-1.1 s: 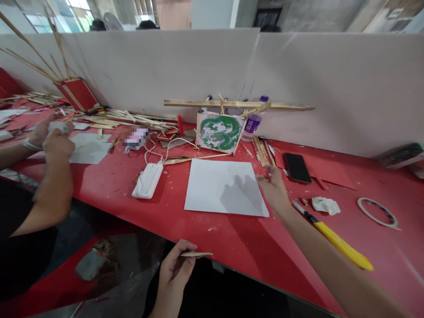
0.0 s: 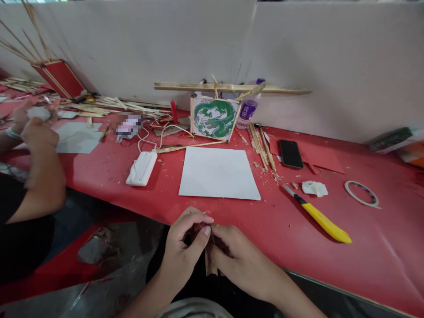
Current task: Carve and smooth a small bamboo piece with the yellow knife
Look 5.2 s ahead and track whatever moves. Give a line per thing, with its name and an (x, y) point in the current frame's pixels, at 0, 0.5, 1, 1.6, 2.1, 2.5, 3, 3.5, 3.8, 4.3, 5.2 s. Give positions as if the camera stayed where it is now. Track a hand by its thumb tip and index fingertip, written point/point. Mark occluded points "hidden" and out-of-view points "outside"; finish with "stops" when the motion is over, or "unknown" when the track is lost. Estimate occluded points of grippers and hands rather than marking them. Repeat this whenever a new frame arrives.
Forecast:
small pointed bamboo piece: (211, 255) (212, 262) (214, 238) (214, 229) (225, 161) (225, 159) (223, 161) (224, 163) (222, 165) (221, 166) (229, 163)
left hand: (208, 226)/(213, 224) (203, 230)/(204, 234) (200, 221)/(199, 221) (199, 216)/(201, 219) (205, 122)/(205, 124) (231, 132)/(226, 138) (232, 138)/(225, 145) (232, 140)/(223, 145) stops
right hand: (208, 244)/(208, 257) (205, 242)/(206, 251) (212, 225)/(207, 224) (215, 226)/(209, 223) (227, 159)/(225, 161) (227, 156)/(224, 158) (226, 161)/(222, 160) (227, 165)/(221, 162) (225, 166)/(219, 163) (223, 167)/(218, 167) (230, 163)/(227, 165)

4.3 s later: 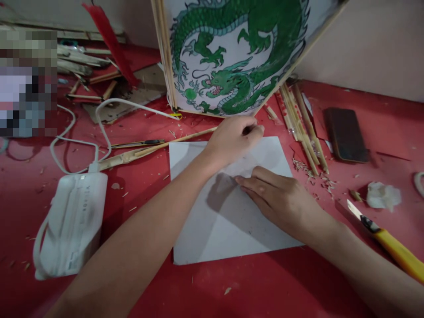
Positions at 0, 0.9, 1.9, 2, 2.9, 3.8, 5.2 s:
small pointed bamboo piece: (242, 184) (257, 174) (234, 198) (238, 194) (262, 173) (278, 157) (282, 147)
left hand: (264, 127)/(245, 139) (265, 130)/(247, 141) (263, 132)/(248, 142) (264, 132)/(249, 142) (264, 132)/(249, 142) (268, 127)/(251, 143) (264, 134)/(256, 146)
right hand: (249, 188)/(235, 182) (262, 177)/(251, 176) (243, 205)/(231, 205) (248, 197)/(235, 198) (261, 171)/(253, 171) (276, 153)/(272, 149) (279, 149)/(272, 145)

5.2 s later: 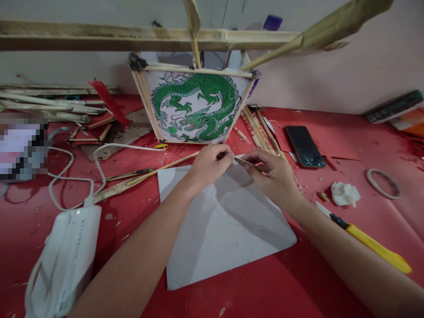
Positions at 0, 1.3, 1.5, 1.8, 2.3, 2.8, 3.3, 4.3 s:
small pointed bamboo piece: (248, 163) (243, 170) (240, 175) (239, 176) (235, 176) (236, 182) (212, 208) (210, 219)
right hand: (246, 165)/(241, 163) (246, 171)/(238, 170) (243, 176)/(234, 174) (240, 176)/(231, 176) (237, 177)/(233, 178) (237, 181)/(234, 179) (227, 213)/(215, 209) (226, 223)/(214, 222)

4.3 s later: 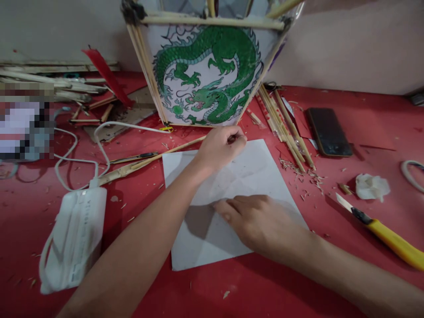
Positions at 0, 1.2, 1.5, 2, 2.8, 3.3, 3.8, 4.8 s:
small pointed bamboo piece: (217, 207) (214, 209) (246, 159) (207, 216) (247, 162) (207, 219) (248, 157) (210, 215)
right hand: (234, 211)/(221, 210) (235, 213)/(222, 212) (261, 165)/(253, 155) (228, 226)/(216, 224) (254, 167)/(248, 158) (228, 228)/(214, 227) (260, 163)/(253, 154) (237, 226)/(215, 218)

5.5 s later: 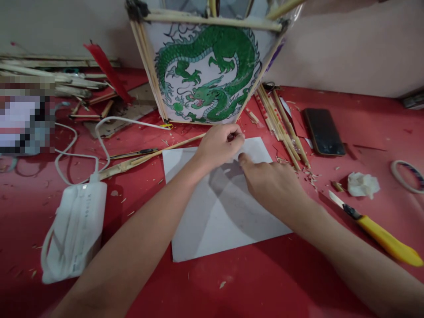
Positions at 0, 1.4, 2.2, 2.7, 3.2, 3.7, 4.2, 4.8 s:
small pointed bamboo piece: (238, 161) (204, 202) (241, 157) (204, 213) (242, 155) (214, 189) stops
right hand: (255, 173)/(243, 159) (226, 211)/(212, 207) (251, 160)/(245, 150) (225, 219)/(209, 214) (253, 164)/(241, 152) (237, 197)/(219, 185) (249, 172)/(236, 157) (236, 198)/(220, 192)

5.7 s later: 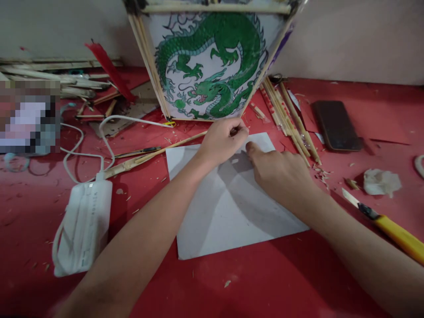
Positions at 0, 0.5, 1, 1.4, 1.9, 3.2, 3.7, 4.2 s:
small pointed bamboo piece: (246, 150) (210, 215) (265, 134) (266, 131) (264, 135) (263, 147) (259, 147) (250, 155)
left hand: (245, 131)/(240, 141) (246, 130)/(241, 140) (248, 120)/(237, 136) (264, 121)/(245, 138) (261, 119)/(244, 138) (256, 124)/(245, 137) (256, 115)/(238, 137) (251, 109)/(239, 134)
right hand: (259, 163)/(244, 148) (234, 219)/(212, 210) (265, 134)/(276, 141) (264, 132)/(279, 142) (263, 136)/(270, 143) (253, 136)/(265, 147) (250, 147)/(260, 157) (247, 158)/(245, 154)

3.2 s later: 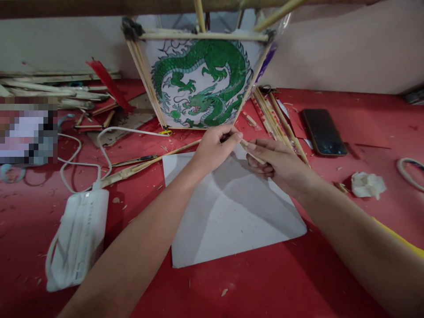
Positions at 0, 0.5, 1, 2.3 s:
small pointed bamboo piece: (254, 154) (250, 154) (243, 161) (225, 181)
left hand: (246, 133)/(237, 144) (246, 125)/(231, 145) (241, 120)/(231, 142) (240, 122)/(233, 144)
right hand: (243, 144)/(255, 154) (242, 154)/(252, 163) (240, 164)/(239, 160) (230, 184)/(224, 172)

